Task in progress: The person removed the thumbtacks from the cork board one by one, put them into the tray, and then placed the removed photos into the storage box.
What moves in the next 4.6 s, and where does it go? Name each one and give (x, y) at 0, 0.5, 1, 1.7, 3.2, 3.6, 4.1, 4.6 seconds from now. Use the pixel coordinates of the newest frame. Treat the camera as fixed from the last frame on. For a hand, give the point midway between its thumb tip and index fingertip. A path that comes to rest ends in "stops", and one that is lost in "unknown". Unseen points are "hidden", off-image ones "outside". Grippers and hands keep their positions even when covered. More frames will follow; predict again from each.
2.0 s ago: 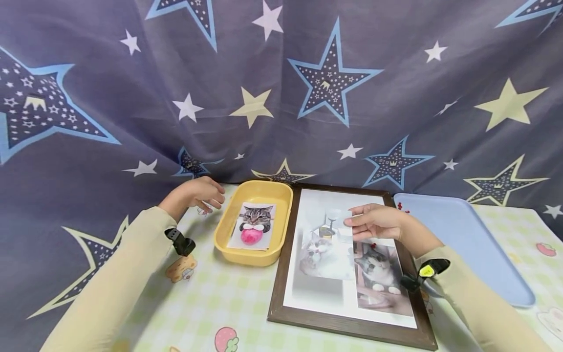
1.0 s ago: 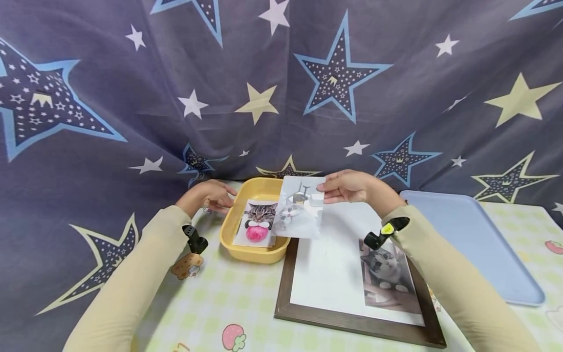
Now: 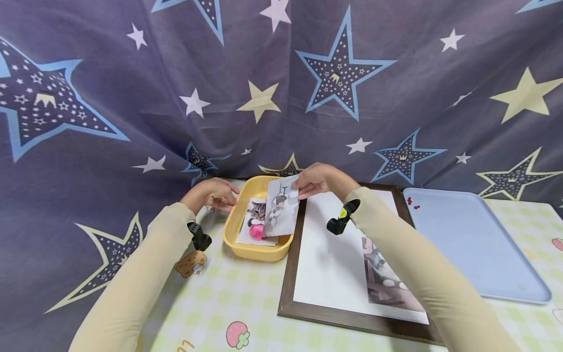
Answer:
pale photo of a white cat: (281, 206) (272, 212) (268, 214) (265, 218) (259, 218) stops
right hand: (287, 186) (278, 192) (276, 193) (275, 196) (269, 200) stops

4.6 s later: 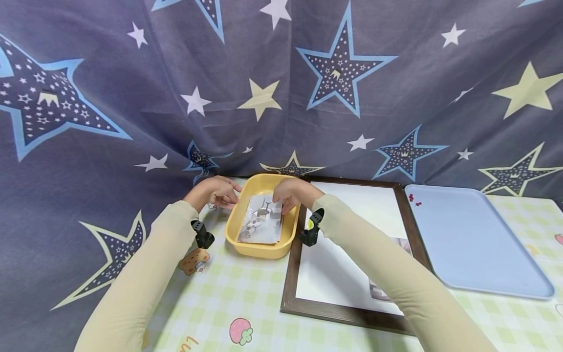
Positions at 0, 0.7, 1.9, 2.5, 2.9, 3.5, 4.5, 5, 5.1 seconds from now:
left hand: (234, 197) (234, 197) (238, 185) (329, 195) (376, 241) (386, 272) (390, 279) unknown
right hand: (270, 194) (271, 194) (305, 203) (358, 204) (373, 216) (376, 231) (378, 232) stops

